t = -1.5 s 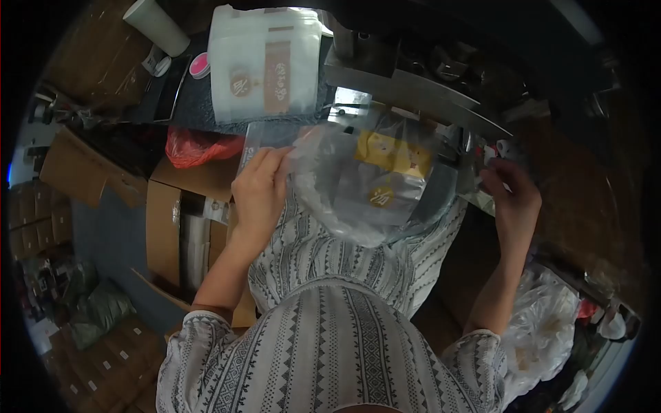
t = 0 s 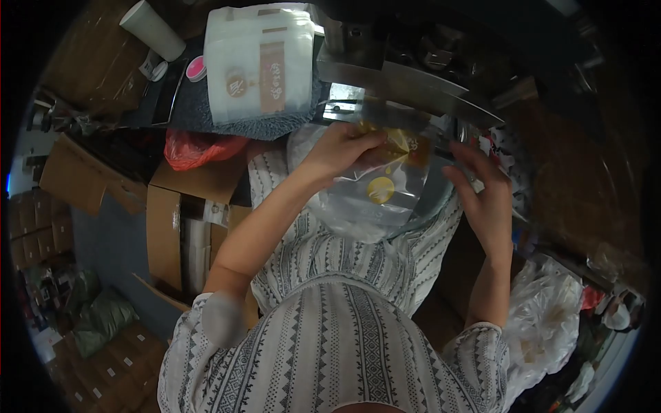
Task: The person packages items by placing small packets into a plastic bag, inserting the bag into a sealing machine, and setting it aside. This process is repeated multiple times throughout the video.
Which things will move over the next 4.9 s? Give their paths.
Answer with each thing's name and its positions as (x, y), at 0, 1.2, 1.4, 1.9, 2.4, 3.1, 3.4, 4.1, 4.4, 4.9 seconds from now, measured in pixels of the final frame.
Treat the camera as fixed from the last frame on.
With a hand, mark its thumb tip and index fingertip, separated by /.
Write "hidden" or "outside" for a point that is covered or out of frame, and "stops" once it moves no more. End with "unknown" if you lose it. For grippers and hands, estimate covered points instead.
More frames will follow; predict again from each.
clear printed pouch: (258, 75) (254, 77) (262, 94) (305, 150) (384, 164) (384, 163) (384, 163) hidden hidden hidden
clear printed pouch: hidden hidden hidden (258, 74) (258, 74) (270, 116) (310, 148) (386, 169) (381, 162) (381, 162)
clear printed pouch: hidden hidden hidden hidden hidden hidden (259, 70) (259, 70) (263, 113) (268, 149)
left hand: (383, 136)/(384, 141) (277, 97)/(271, 79) (289, 132)/(286, 108) (302, 163)/(308, 151) (380, 131)/(382, 144) (268, 142)/(268, 131) (303, 162)/(305, 152) (371, 146)/(366, 146) (274, 137)/(270, 119) (300, 159)/(298, 147)
right hand: (442, 173)/(453, 146) (488, 149)/(492, 135) (493, 151)/(493, 137) (393, 157)/(394, 135) (454, 148)/(459, 135) (490, 151)/(492, 143) (438, 157)/(449, 145) (486, 147)/(486, 137) (494, 165)/(493, 152) (430, 162)/(439, 150)

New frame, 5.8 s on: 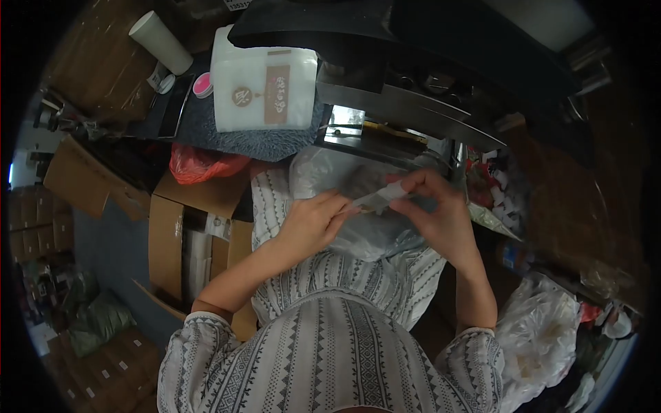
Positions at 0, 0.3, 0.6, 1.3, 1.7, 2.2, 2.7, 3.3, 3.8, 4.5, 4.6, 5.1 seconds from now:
clear printed pouch: (346, 194) (385, 195) (386, 188) hidden hidden hidden hidden hidden hidden hidden hidden hidden
clear printed pouch: (264, 93) (264, 93) (264, 92) (320, 176) (384, 184) (383, 185) hidden hidden hidden hidden hidden hidden
clear printed pouch: hidden hidden hidden (265, 94) (265, 94) (269, 132) (319, 183) (382, 187) (382, 187) hidden hidden hidden
clear printed pouch: hidden hidden hidden hidden hidden hidden (266, 95) (266, 95) (274, 146) (372, 206) (382, 191) (384, 187)
clear printed pouch: hidden hidden hidden hidden hidden hidden hidden hidden hidden (265, 95) (265, 95) (277, 120)
white plastic spout: (393, 191) (398, 135) (395, 140) (388, 150) hidden hidden hidden hidden hidden hidden hidden hidden
left hand: (352, 211)/(352, 205) (379, 168)/(379, 174) (327, 133)/(310, 111) (309, 194)/(311, 184) (376, 165)/(375, 172) (278, 162)/(274, 143) (314, 198)/(314, 190) (330, 132)/(322, 120) (278, 163)/(273, 159) (370, 192)/(368, 184) (381, 173)/(379, 169) (300, 153)/(291, 137)
right hand: (394, 207)/(405, 191) (443, 184)/(453, 159) (485, 174)/(483, 155) (395, 189)/(388, 173) (446, 183)/(452, 160) (485, 190)/(486, 173) (388, 199)/(378, 177) (487, 196)/(489, 185) (480, 200)/(476, 187) (429, 171)/(437, 157) (447, 188)/(453, 163) (489, 185)/(489, 171)

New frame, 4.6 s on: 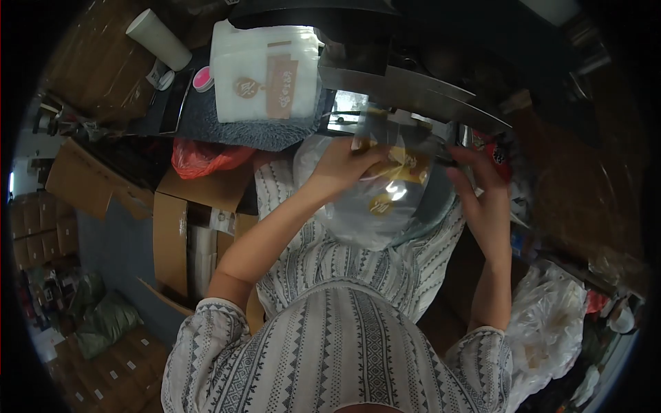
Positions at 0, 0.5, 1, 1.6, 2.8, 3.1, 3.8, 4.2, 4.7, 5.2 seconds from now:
clear printed pouch: (266, 85) (279, 109) (336, 170) (388, 175) hidden hidden hidden hidden hidden hidden
clear printed pouch: hidden hidden (265, 82) (265, 82) (390, 172) (389, 175) hidden hidden hidden hidden
clear printed pouch: hidden hidden hidden hidden (268, 85) (278, 92) (369, 194) (387, 175) (387, 175) hidden
clear printed pouch: hidden hidden hidden hidden hidden hidden (266, 83) (266, 83) (283, 141) (377, 188)
white plastic spout: hidden hidden hidden hidden hidden hidden hidden hidden (451, 165) (400, 136)
left hand: (386, 159)/(384, 156) (303, 141)/(294, 126) (321, 177)/(323, 168) (358, 130)/(346, 124) (385, 139)/(388, 148) (304, 135)/(297, 112) (363, 185)/(358, 184) (345, 122)/(331, 109) (280, 161)/(283, 151) (373, 176)/(370, 175)
right hand: (453, 172)/(458, 147) (494, 171)/(494, 157) (405, 177)/(411, 166) (494, 184)/(504, 179) (488, 169)/(496, 152) (495, 175)/(496, 169) (417, 162)/(416, 134) (500, 169)/(507, 166) (457, 176)/(451, 155) (426, 162)/(427, 139)

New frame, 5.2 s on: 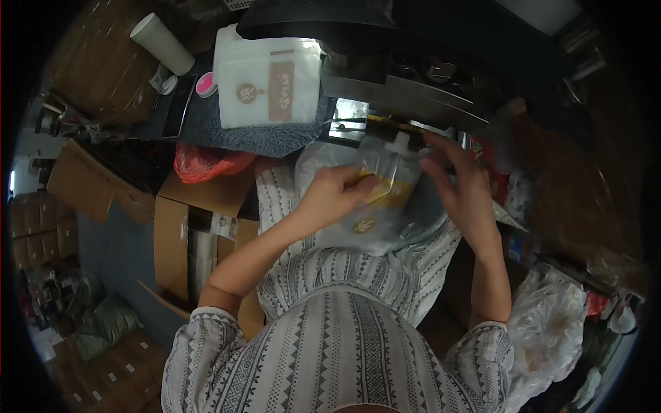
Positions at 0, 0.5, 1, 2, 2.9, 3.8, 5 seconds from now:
clear printed pouch: (377, 194) (387, 179) (387, 179) hidden hidden hidden hidden
clear printed pouch: (268, 90) (277, 95) (297, 156) (388, 181) hidden hidden hidden
clear printed pouch: hidden hidden (269, 89) (268, 90) (383, 191) (382, 179) hidden
clear printed pouch: hidden hidden hidden hidden (270, 90) (295, 152) (390, 181)
clear printed pouch: hidden hidden hidden hidden hidden (271, 90) (273, 136)
white plastic spout: (400, 142) (400, 135) (399, 128) hidden hidden hidden hidden
left hand: (373, 182)/(370, 181) (314, 137)/(297, 107) (305, 167)/(305, 159) (312, 134)/(293, 104) (373, 169)/(373, 173) (295, 166)/(296, 158) (268, 160)/(268, 146)
right hand: (425, 168)/(426, 145) (494, 170)/(496, 155) (445, 181)/(448, 164) (489, 171)/(484, 153) (435, 164)/(437, 147) (448, 176)/(450, 159) (493, 173)/(491, 166)

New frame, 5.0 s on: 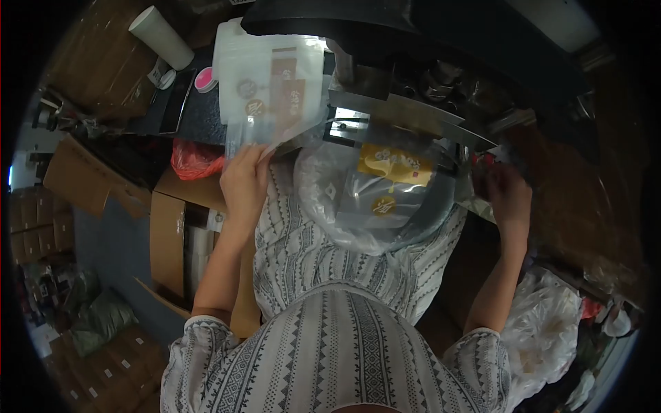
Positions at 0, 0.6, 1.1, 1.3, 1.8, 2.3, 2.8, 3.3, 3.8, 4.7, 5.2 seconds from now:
clear printed pouch: (274, 134) (349, 187) (396, 186) (388, 184) (388, 184) hidden hidden hidden hidden hidden hidden
clear printed pouch: (277, 103) (277, 103) (277, 103) (277, 103) (299, 161) (373, 199) (389, 186) (389, 186) hidden hidden hidden
clear printed pouch: hidden hidden hidden hidden (271, 87) (271, 87) (271, 89) (310, 174) (391, 185) hidden hidden
clear printed pouch: hidden hidden hidden hidden hidden hidden hidden (270, 87) (270, 87) (338, 184) (391, 185)
white plastic spout: hidden hidden hidden hidden (393, 163) (404, 154) hidden hidden hidden hidden hidden
left hand: (267, 158)/(268, 145) (347, 200)/(348, 188) (385, 154)/(386, 162) (313, 121)/(293, 102) (298, 173)/(301, 164) (367, 191)/(366, 183) (316, 127)/(301, 106) (312, 183)/(314, 173) (387, 149)/(385, 155) (340, 195)/(344, 187) (362, 137)/(357, 131)
right hand: (494, 178)/(493, 170) (408, 180)/(401, 162) (489, 153)/(495, 141) (492, 162)/(496, 152) (404, 170)/(400, 153) (418, 168)/(423, 144) (491, 174)/(494, 161) (384, 183)/(380, 156) (489, 149)/(496, 130) (397, 193)/(393, 168) (492, 160)/(501, 142)

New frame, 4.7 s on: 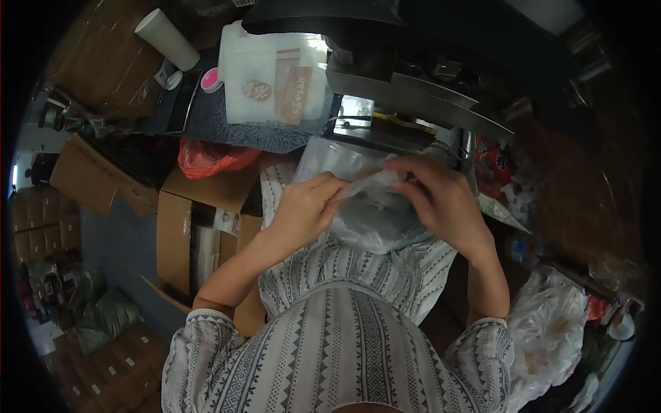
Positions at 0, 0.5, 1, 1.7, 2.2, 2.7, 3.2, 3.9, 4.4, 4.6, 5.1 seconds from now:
clear printed pouch: (341, 180) (394, 181) (394, 181) (394, 181) hidden hidden hidden hidden hidden hidden hidden
clear printed pouch: (282, 93) (282, 93) (285, 125) (313, 151) (367, 187) (390, 178) (390, 178) hidden hidden hidden hidden
clear printed pouch: hidden hidden hidden (275, 85) (275, 85) (275, 85) (263, 128) (303, 155) (395, 177) stops
clear printed pouch: hidden hidden hidden hidden hidden hidden (268, 109) (268, 109) (268, 109) (268, 109) (289, 155)
white plastic spout: hidden hidden hidden (465, 166) (412, 163) hidden hidden hidden hidden hidden hidden
left hand: (343, 191)/(347, 183) (365, 134)/(360, 128) (285, 151)/(289, 128) (302, 172)/(304, 159) (367, 196)/(366, 188) (319, 104)/(294, 75) (241, 144)/(241, 133) (308, 173)/(311, 163) (386, 145)/(386, 155) (341, 123)/(327, 114) (295, 166)/(297, 158)
right hand: (399, 188)/(394, 163) (495, 157)/(504, 139) (489, 155)/(497, 146) (473, 173)/(474, 163) (413, 169)/(418, 149) (491, 162)/(487, 150) (393, 164)/(392, 146) (392, 169)/(386, 149) (481, 166)/(485, 147) (495, 173)/(494, 163) (436, 168)/(434, 154)

